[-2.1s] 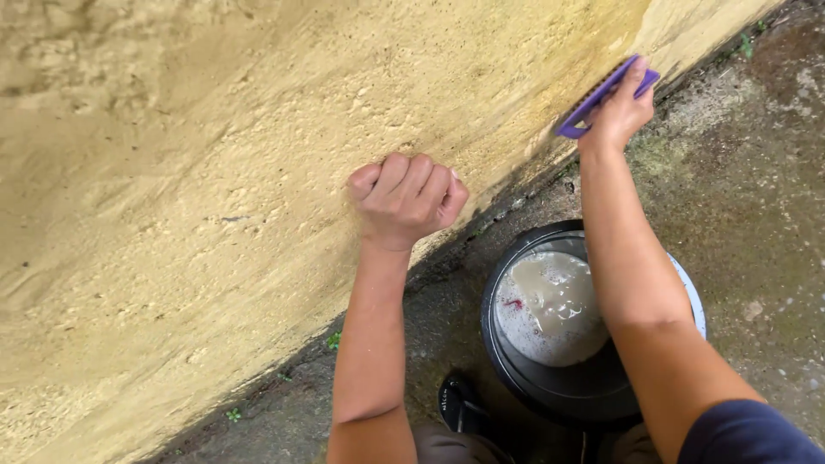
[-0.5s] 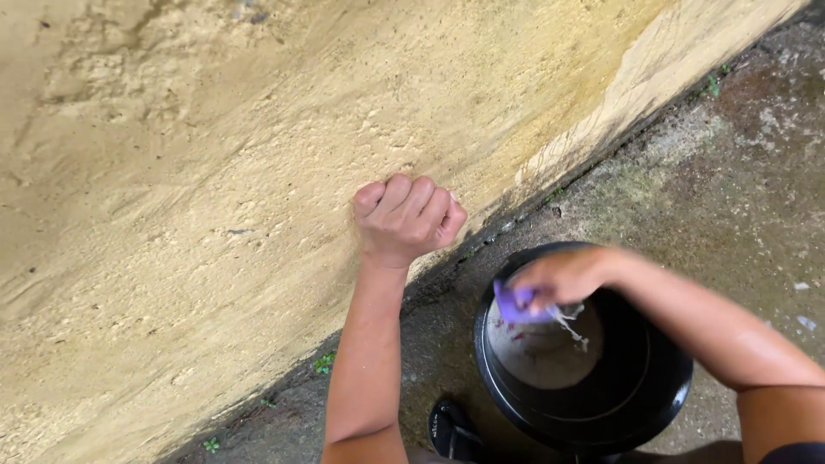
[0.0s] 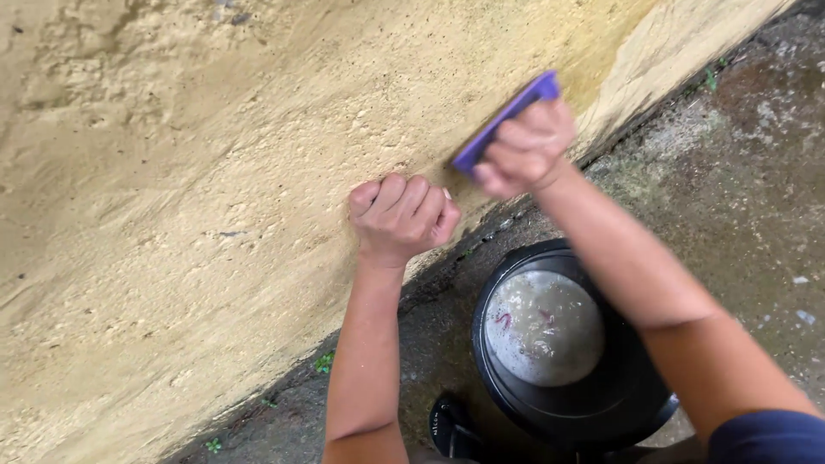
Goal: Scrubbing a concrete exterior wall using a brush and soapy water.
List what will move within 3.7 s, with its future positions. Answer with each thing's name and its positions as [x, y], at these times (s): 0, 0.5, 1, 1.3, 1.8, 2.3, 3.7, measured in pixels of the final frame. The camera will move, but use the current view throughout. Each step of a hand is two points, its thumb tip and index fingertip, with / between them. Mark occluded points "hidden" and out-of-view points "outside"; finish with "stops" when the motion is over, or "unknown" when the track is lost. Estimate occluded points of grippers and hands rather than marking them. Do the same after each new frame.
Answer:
purple scrub brush: [507, 122] [559, 86] [589, 103] [522, 142] [573, 124] [561, 154] [582, 293]
left hand: [445, 190]/[426, 212] [439, 191]/[424, 214] [444, 185]/[427, 208] [447, 190]/[430, 211] [447, 192]/[432, 214] [449, 194]/[433, 219] [598, 281]/[584, 243]
right hand: [495, 136]/[507, 126] [565, 99]/[567, 96] [608, 97]/[603, 115] [525, 136]/[530, 144] [611, 114]/[583, 132] [609, 131]/[579, 134] [573, 259]/[569, 241]

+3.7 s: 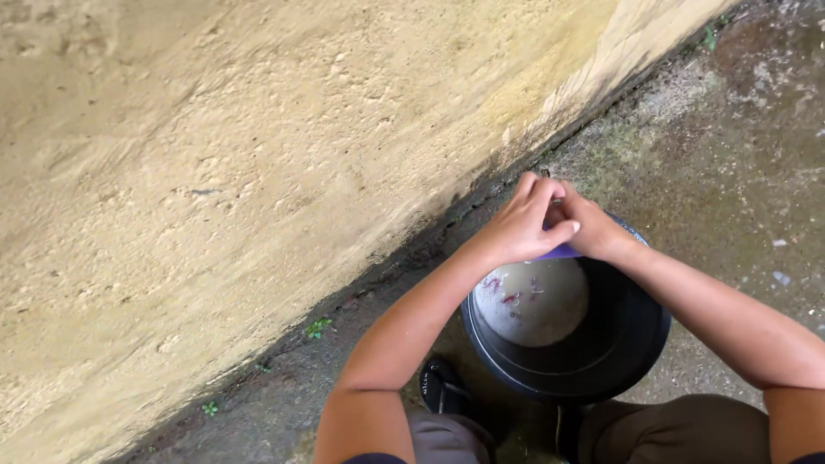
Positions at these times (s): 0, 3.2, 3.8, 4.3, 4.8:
purple scrub brush: [557, 245] [597, 226] [628, 163] outside outside
left hand: [572, 230]/[559, 194] [609, 226]/[622, 224] [616, 193]/[643, 172] outside outside

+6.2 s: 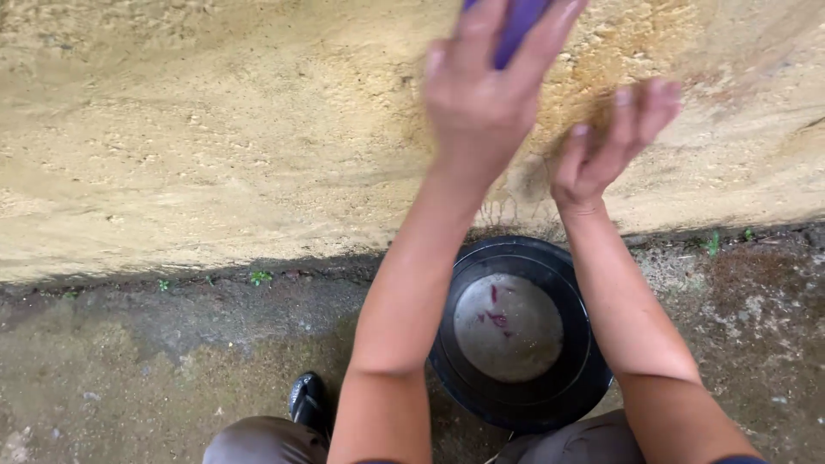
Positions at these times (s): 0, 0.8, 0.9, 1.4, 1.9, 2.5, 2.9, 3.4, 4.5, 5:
purple scrub brush: [513, 21] [494, 25] [573, 99] [544, 135] [487, 173] [517, 278] [502, 220] [523, 124] hidden outside
left hand: [545, 40]/outside [523, 40]/[536, 17] [549, 129]/[572, 126] [538, 162]/[548, 160] [478, 160]/[478, 160] [454, 100]/[468, 74] [378, 34]/[386, 22] [361, 63]/[339, 61] [396, 91]/[372, 83] [398, 103]/[368, 97]
right hand: [583, 120]/[623, 89] [594, 132]/[621, 93] [604, 123]/[637, 83] [654, 81]/[651, 66] [482, 176]/[489, 151] [522, 286]/[524, 273] [510, 239]/[514, 235] [519, 144]/[540, 138] unknown

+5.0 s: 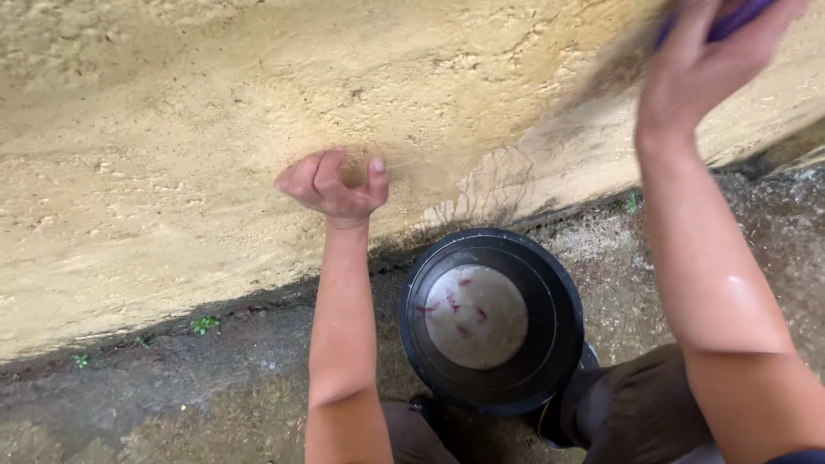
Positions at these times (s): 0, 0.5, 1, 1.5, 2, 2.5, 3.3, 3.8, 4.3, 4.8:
purple scrub brush: [715, 18] [456, 282] [444, 244] [492, 149] [557, 71] [530, 108] [543, 125] [470, 308] [596, 81] [607, 80]
left hand: [376, 160]/[341, 155] [382, 152]/[347, 143] [374, 152]/[342, 141] [370, 148]/[342, 146] [366, 153]/[335, 151] [363, 152]/[334, 148] [362, 144]/[338, 146] [473, 147]/[446, 138] [475, 152]/[447, 134] [473, 156]/[444, 140]
right hand: outside [464, 302]/[468, 287] [471, 261]/[470, 261] [499, 167]/[490, 160] [571, 96]/[568, 56] [539, 143]/[554, 104] [537, 153]/[546, 132] [481, 318]/[470, 312] [612, 142]/[592, 146] [617, 113]/[606, 86]

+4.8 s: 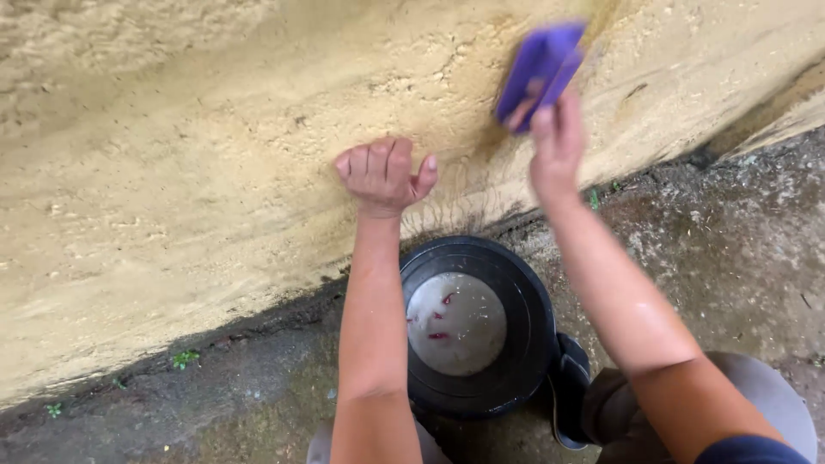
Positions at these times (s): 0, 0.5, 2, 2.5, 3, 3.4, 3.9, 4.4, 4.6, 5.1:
purple scrub brush: [539, 76] [516, 102] [658, 7] [645, 19] [413, 230] [404, 331] [317, 153] [346, 166] [368, 213] [381, 197]
black plastic bucket: [465, 326] [465, 326] [465, 326] [465, 326] [465, 326] [400, 337] [448, 322] [375, 318] stops
left hand: [432, 150]/[405, 138] [431, 152]/[405, 143] [428, 158]/[403, 150] [439, 169]/[415, 157] [417, 239]/[414, 233] [441, 310]/[445, 301] [349, 186]/[341, 161] [362, 193]/[346, 178] [384, 218]/[376, 207] [393, 205]/[382, 192]
right hand: [550, 103]/[539, 81] [528, 141]/[518, 128] outside [661, 30]/[644, 17] [425, 231]/[419, 228] [404, 260]/[394, 239] [489, 235]/[484, 217] [427, 207]/[415, 209] [432, 206]/[418, 206] [432, 196]/[436, 196]

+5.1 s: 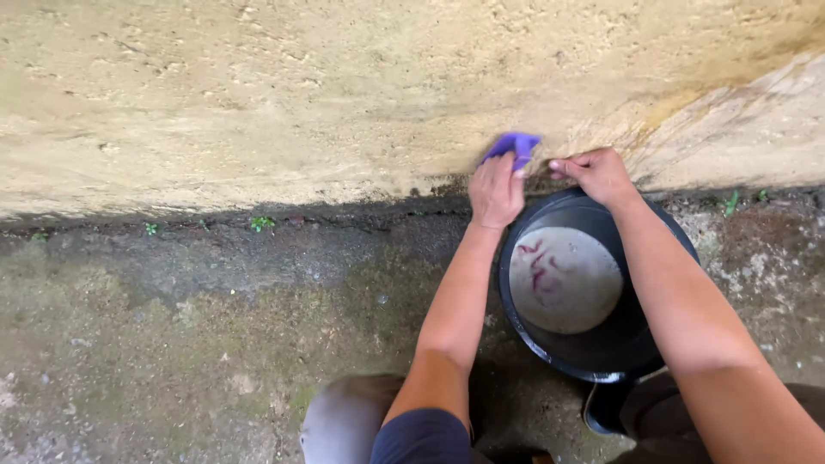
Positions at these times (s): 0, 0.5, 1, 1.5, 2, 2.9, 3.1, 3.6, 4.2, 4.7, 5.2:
purple scrub brush: [512, 152] [568, 195] [527, 262] [479, 159] [464, 181] [443, 166] [466, 167] [432, 172] [441, 178] [470, 186] [461, 190]
left hand: [522, 165]/[515, 147] [571, 206]/[576, 192] [583, 255]/[592, 249] [510, 150]/[469, 150] [445, 179]/[453, 182] [432, 162]/[418, 169] [459, 158]/[440, 165] [439, 160]/[424, 167] [441, 171]/[432, 179] [460, 177]/[455, 181] [449, 184]/[450, 187]
right hand: [554, 166]/[556, 167] [560, 174]/[552, 174] [542, 169]/[536, 173] [535, 179]/[528, 170] [542, 167]/[544, 171] [542, 147]/[544, 150] [563, 136]/[564, 138] [567, 146]/[568, 147] stops

